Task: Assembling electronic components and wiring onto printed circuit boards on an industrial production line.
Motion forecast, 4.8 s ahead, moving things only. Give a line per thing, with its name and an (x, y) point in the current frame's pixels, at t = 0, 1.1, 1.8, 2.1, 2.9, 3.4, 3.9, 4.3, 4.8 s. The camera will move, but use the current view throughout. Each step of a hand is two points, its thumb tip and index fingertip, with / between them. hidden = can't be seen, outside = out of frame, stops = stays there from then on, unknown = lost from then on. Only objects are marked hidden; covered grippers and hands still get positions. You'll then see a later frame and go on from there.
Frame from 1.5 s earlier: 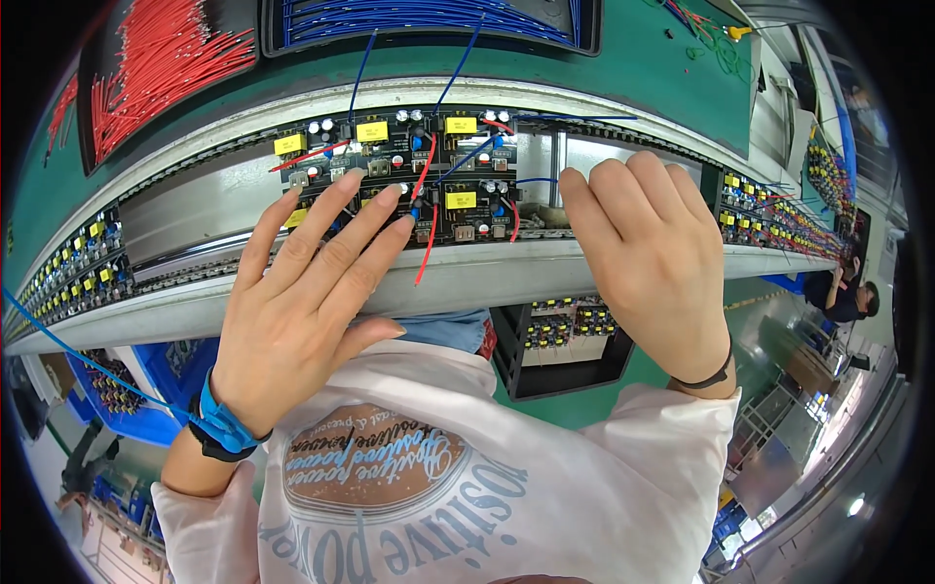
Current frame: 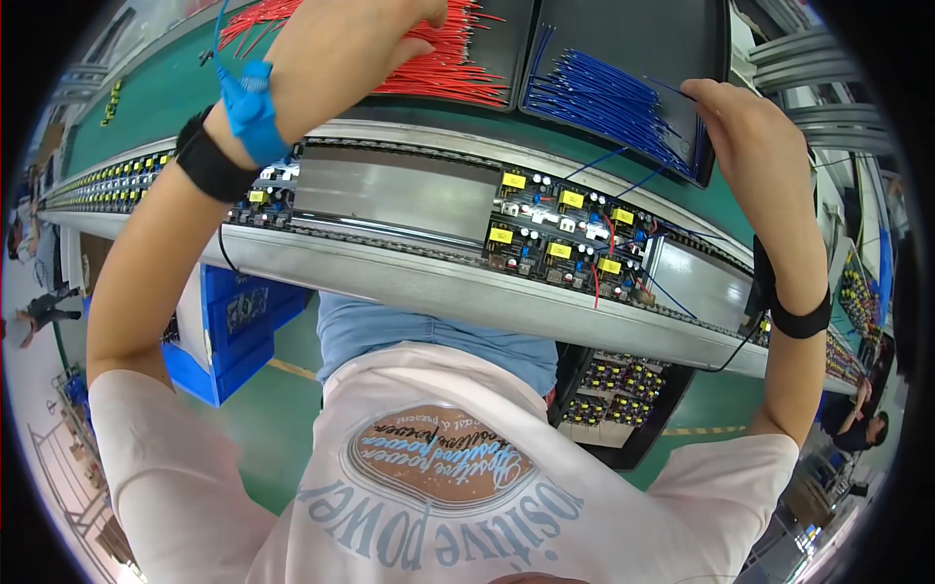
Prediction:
black circuit board panel: (567, 234) (567, 234) (567, 234) (567, 234) (567, 234) (567, 234) (618, 261) (697, 263) (735, 301)
black circuit board panel: (256, 190) (256, 190) (256, 190) (256, 190) (256, 190) (256, 190) (268, 187) (267, 181) (312, 176)
blue wire: (669, 88) hidden (558, 223) (565, 225) (584, 229) hidden hidden hidden hidden
red wire: hidden (487, 245) (535, 263) (540, 260) (552, 254) (540, 254) hidden hidden hidden
left hand: (418, 42)/(424, 19) (440, 258)/(464, 238) (511, 274)/(517, 264) (513, 266)/(514, 259) (513, 269)/(532, 249) (449, 267)/(460, 227) (295, 231)/(254, 188) (278, 240)/(255, 188) (294, 241)/(282, 182)
right hand: (700, 105)/(696, 91) (607, 252)/(599, 237) (600, 257)/(599, 241) (597, 273)/(604, 262) (629, 245)/(623, 217) (522, 350)/(496, 314) (563, 283)/(559, 257) (630, 277)/(634, 265) (674, 286)/(676, 289)

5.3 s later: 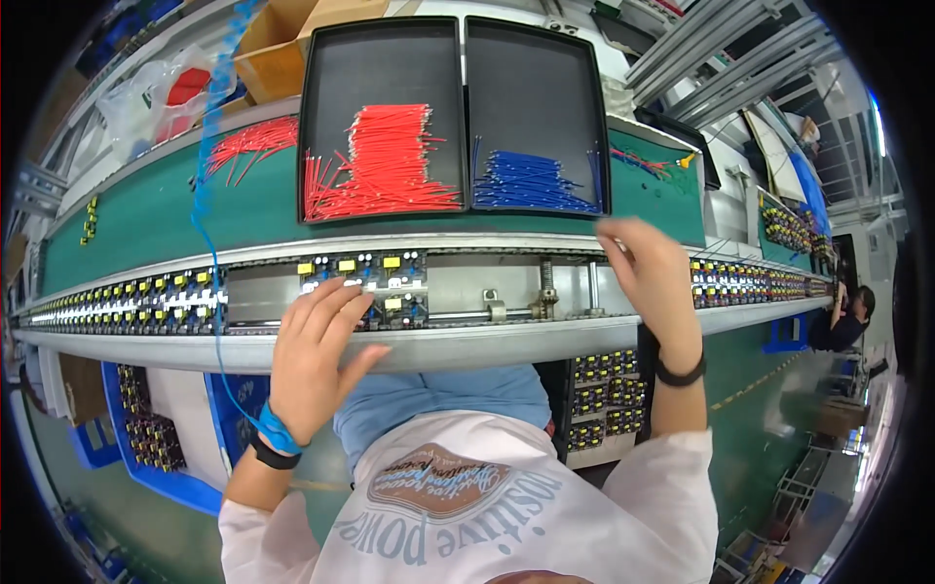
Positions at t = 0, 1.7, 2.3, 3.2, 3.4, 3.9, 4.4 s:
black circuit board panel: (362, 289) (379, 299) stops
blue wire: hidden (439, 249) (436, 249) (453, 236) stops
left hand: (374, 344)/(365, 295) (385, 144)/(390, 136) (400, 59)/(397, 62) (323, 47)/(328, 48) (345, 192)/(354, 177) (412, 288)/(417, 276) (411, 288)/(421, 271)
right hand: (604, 238)/(605, 227) (460, 246)/(458, 236) (465, 262)/(449, 248) (399, 125)/(402, 114) (460, 153)/(460, 139) (528, 157)/(526, 146) (527, 161)/(533, 157)

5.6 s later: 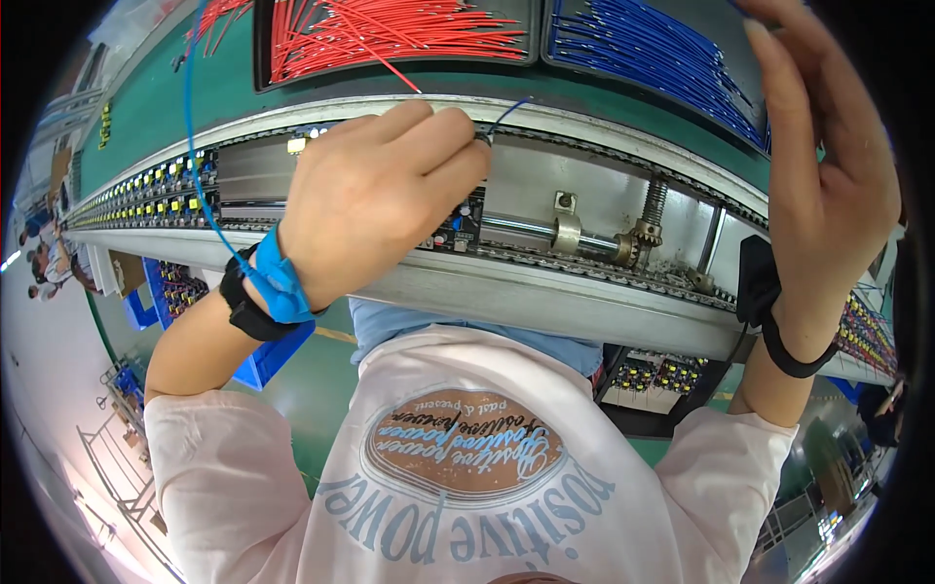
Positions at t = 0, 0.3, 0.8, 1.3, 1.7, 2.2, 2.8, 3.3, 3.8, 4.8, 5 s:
blue wire: hidden (636, 60) (495, 198) (493, 193) (481, 195) (510, 203) (550, 216) stops
red wire: hidden hidden (322, 77) (380, 157) (453, 241) (469, 221) (472, 222) (475, 222) (481, 255) stops
blue wire: hidden hidden hidden hidden hidden hidden hidden hidden hidden (461, 105) (478, 124)
left hand: (447, 180)/(470, 153) (419, 142)/(446, 124) (396, 78)/(372, 49) (321, 174)/(347, 142) (422, 264)/(432, 244) (446, 249)/(452, 230) (444, 260)/(462, 228) (452, 246)/(458, 222) (445, 266)/(436, 227) outside outside
right hand: (708, 66)/(721, 36) (677, 109)/(689, 69) (547, 207)/(530, 192) (537, 206)/(523, 186) (526, 218)/(514, 198) (515, 220)/(515, 200) (646, 81)/(657, 44) (696, 93)/(715, 70) (677, 37)/(691, 15) (516, 86)/(492, 63) (506, 114)/(497, 99)

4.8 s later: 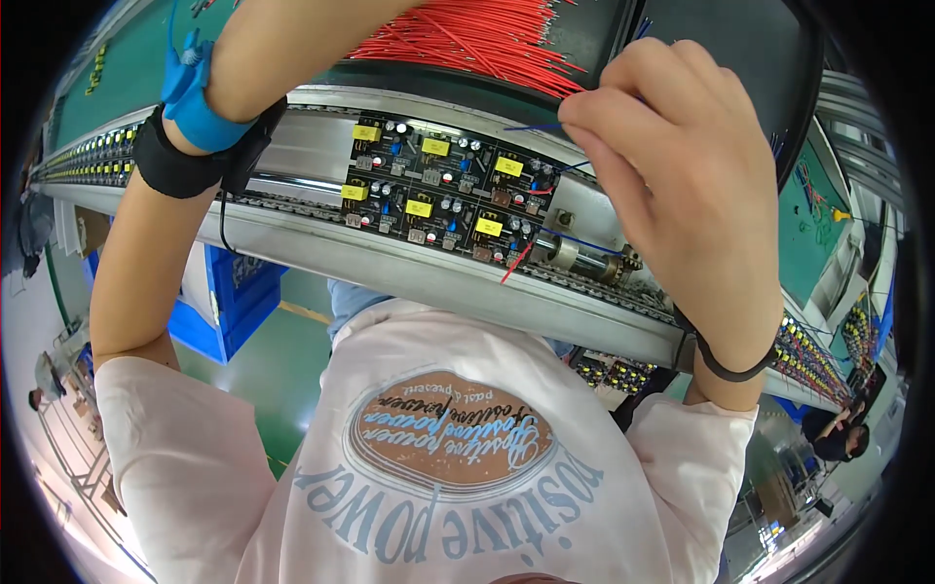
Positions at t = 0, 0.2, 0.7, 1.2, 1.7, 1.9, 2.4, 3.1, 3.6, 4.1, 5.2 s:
blue wire: (532, 127) (535, 144) (518, 146) (508, 146) (526, 164) stops
red wire: hidden hidden (461, 160) (481, 172) (476, 163) (476, 163) (476, 168) (485, 144) (491, 126) stops
blue wire: hidden hidden hidden hidden hidden hidden hidden hidden hidden (687, 38) (513, 190)
left hand: outside outside (407, 159)/(428, 142) (447, 179)/(462, 163) (448, 169)/(455, 159) (449, 171)/(455, 164) (437, 202)/(452, 184) (465, 168)/(470, 152) (451, 40)/(452, 29) (432, 11)/(429, 4) (450, 250)/(458, 235)
right hand: (598, 136)/(592, 114) (574, 150)/(574, 139) (558, 150)/(566, 144) (552, 161)/(554, 137) (701, 144)/(718, 117) (732, 149)/(746, 128) (730, 125)/(743, 109) (716, 82)/(727, 70) (731, 54)/(736, 42) (699, 73)/(704, 52) (556, 216)/(547, 202)

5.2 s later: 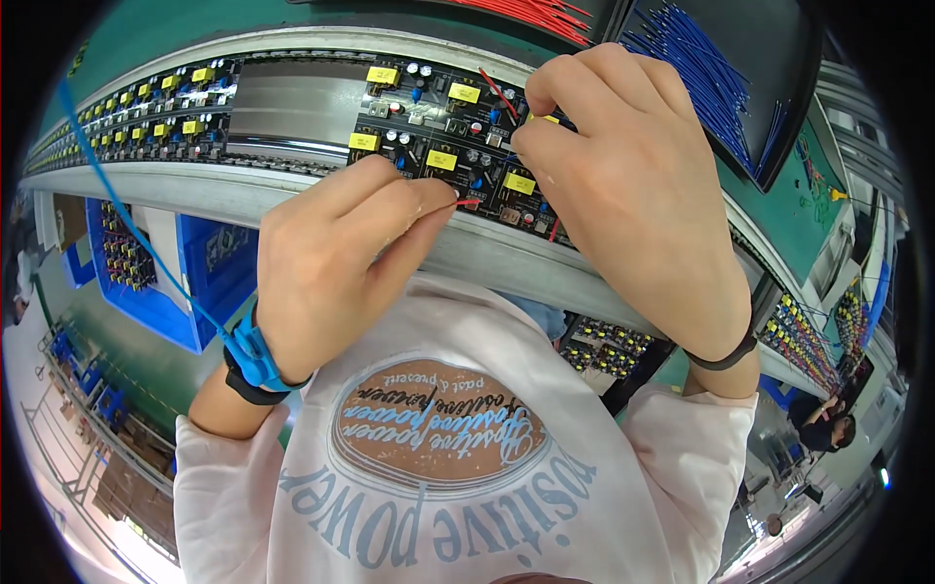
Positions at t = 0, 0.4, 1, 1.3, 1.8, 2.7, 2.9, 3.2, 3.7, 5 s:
blue wire: (504, 150) (510, 156) (579, 155) stops
red wire: (465, 203) (477, 198) (480, 178) (479, 172) (488, 188) (503, 219) stops
blue wire: hidden hidden hidden hidden hidden hidden hidden hidden outside (505, 66)
left hand: (434, 217)/(443, 198) (447, 215)/(459, 200) (449, 202)/(458, 192) (440, 204)/(454, 185) (450, 198)/(477, 165) outside outside outside outside (401, 125)/(420, 104)
right hand: (555, 174)/(546, 157) (559, 187)/(551, 163) (631, 165)/(630, 137) (704, 144)/(703, 121) (749, 118)/(744, 99) (716, 46)/(716, 31) (724, 48)/(725, 34) (715, 35)/(714, 17) (728, 21)/(737, 13) (575, 68)/(582, 65)

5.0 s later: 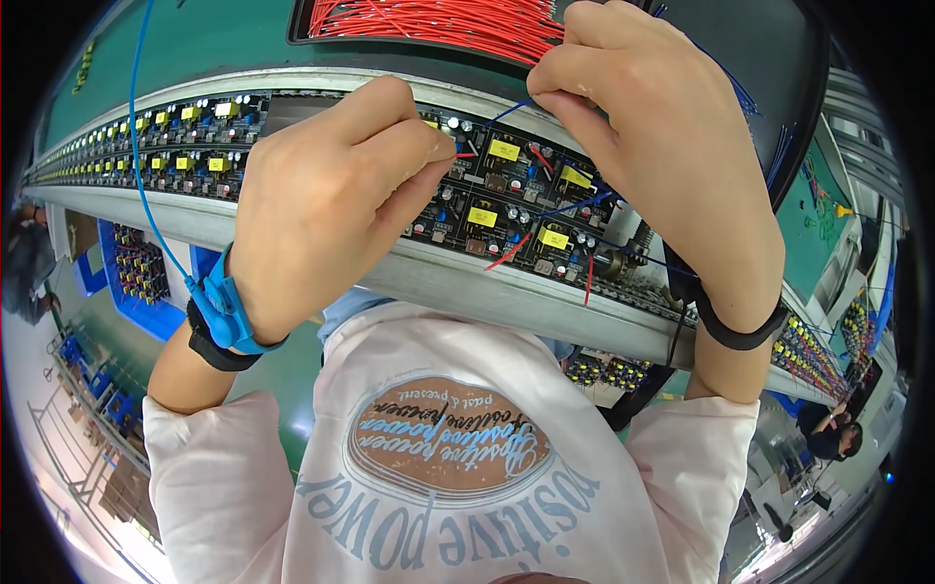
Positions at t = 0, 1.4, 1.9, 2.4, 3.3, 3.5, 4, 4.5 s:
blue wire: (511, 109) (495, 124) (553, 102) (553, 102) (553, 102) (553, 102) (553, 102) hidden
red wire: (463, 155) (473, 152) (475, 146) (472, 139) (467, 131) stops
blue wire: hidden hidden hidden hidden (729, 34) (727, 23) (645, 70) (498, 179)
left hand: (417, 165)/(434, 147) (432, 159)/(443, 150) (436, 153)/(447, 144) (433, 149)/(445, 136) (376, 9)/outside (381, 9)/outside outside outside
right hand: (575, 114)/(582, 110) (546, 109)/(540, 84) (662, 126)/(661, 104) (725, 121)/(729, 109) (734, 81)/(735, 67) (744, 78)/(744, 60) (648, 157)/(641, 125) (532, 216)/(530, 186)

